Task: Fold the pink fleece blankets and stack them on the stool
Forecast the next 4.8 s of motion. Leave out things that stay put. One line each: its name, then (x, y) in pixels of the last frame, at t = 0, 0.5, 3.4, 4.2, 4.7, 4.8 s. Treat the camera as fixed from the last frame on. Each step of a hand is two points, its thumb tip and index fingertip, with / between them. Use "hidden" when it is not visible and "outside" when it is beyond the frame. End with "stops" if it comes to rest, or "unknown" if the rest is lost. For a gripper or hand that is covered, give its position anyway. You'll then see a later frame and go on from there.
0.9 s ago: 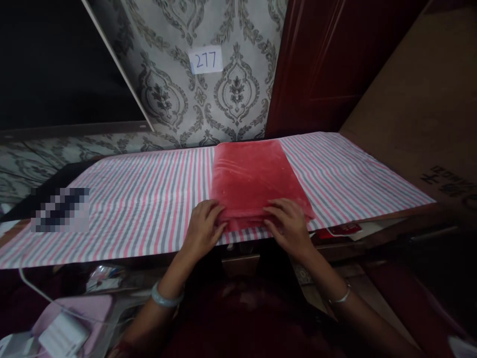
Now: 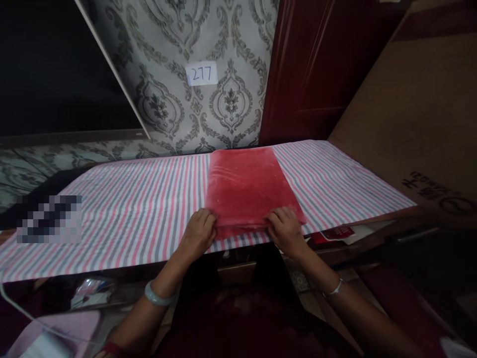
pink fleece blanket: (249, 190) (249, 192) (235, 201) (225, 212) (221, 205) (218, 187)
left hand: (211, 224)/(219, 221) (209, 229)/(216, 227) (159, 215)/(152, 203) (191, 170)/(192, 176) unknown

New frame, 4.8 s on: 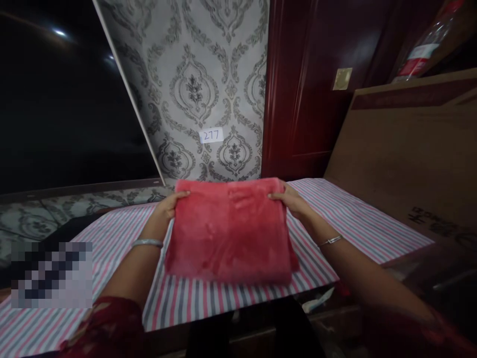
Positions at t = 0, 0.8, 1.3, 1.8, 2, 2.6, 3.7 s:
pink fleece blanket: (231, 231) (232, 243) (231, 243) (227, 240) (227, 240) (231, 243) (226, 239)
right hand: (268, 195)/(268, 182) (285, 269)/(279, 247) (283, 263)/(267, 251) (283, 258)/(279, 247) (279, 246)/(279, 246) (279, 259)/(280, 254) (267, 227)/(271, 236)

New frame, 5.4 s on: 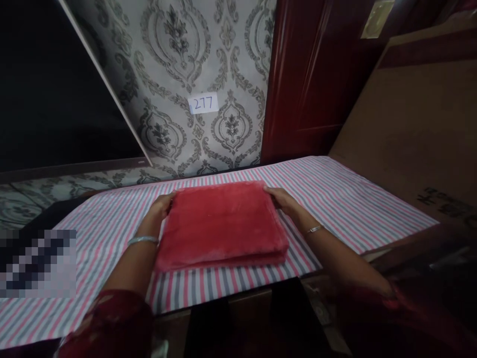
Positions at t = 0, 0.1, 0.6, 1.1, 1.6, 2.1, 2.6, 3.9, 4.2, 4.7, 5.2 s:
pink fleece blanket: (221, 225) (220, 223) (225, 222) (225, 223) (224, 217) (221, 221) (225, 224) (221, 220) (221, 219) (222, 218) (225, 216)
left hand: (181, 190)/(180, 196) (178, 201)/(177, 207) (174, 233)/(172, 231) (168, 260)/(168, 246) (178, 191)/(177, 190) (167, 213)/(167, 213) (163, 252)/(163, 256) (167, 239)/(163, 244) unknown
right hand: (261, 186)/(266, 196) (265, 197)/(271, 206) (281, 231)/(279, 229) (284, 246)/(274, 229) (262, 182)/(264, 176) (279, 204)/(279, 196) (276, 251)/(282, 255) (278, 234)/(281, 241) (263, 216)/(267, 220) (266, 212)/(268, 214) (271, 202)/(269, 206)

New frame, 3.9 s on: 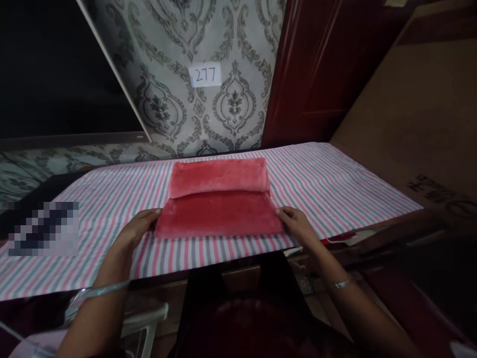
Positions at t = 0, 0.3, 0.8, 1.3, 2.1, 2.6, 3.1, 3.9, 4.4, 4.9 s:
right hand: (274, 210)/(275, 218) (260, 195)/(264, 199) (263, 193)/(264, 195) (268, 183)/(266, 187) (276, 229)/(277, 220) (270, 228)/(272, 226) (278, 219)/(282, 228) (275, 215)/(282, 222) (255, 228)/(251, 210) (255, 228)/(253, 210)

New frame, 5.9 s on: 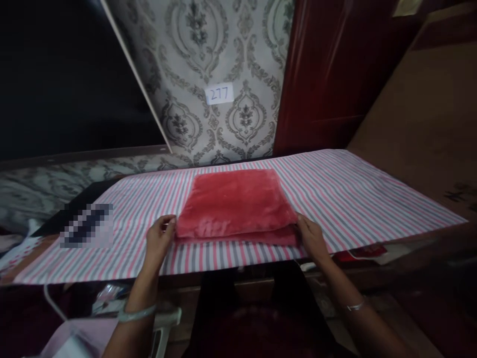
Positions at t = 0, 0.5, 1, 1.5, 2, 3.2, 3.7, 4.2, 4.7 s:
left hand: (176, 219)/(177, 221) (191, 214)/(189, 213) (199, 218)/(197, 205) (191, 216)/(185, 208) (186, 216)/(182, 209) (196, 197)/(192, 184) (221, 209)/(219, 195) (207, 196)/(203, 188) (208, 182)/(204, 178)
right hand: (296, 215)/(285, 215) (283, 212)/(281, 212) (278, 213)/(276, 211) (277, 209)/(280, 212) (289, 211)/(289, 209) (266, 199)/(264, 181) (249, 203)/(253, 189) (260, 189)/(264, 177) (249, 179)/(253, 179)

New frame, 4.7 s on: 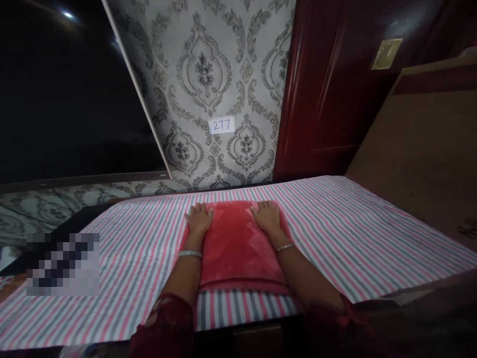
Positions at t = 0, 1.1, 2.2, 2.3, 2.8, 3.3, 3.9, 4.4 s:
right hand: (252, 209)/(257, 208) (281, 204)/(277, 201) (288, 225)/(288, 216) (287, 227)/(290, 217) (296, 256)/(291, 243) (302, 260)/(296, 248) (300, 269)/(294, 256) (252, 248)/(259, 220)

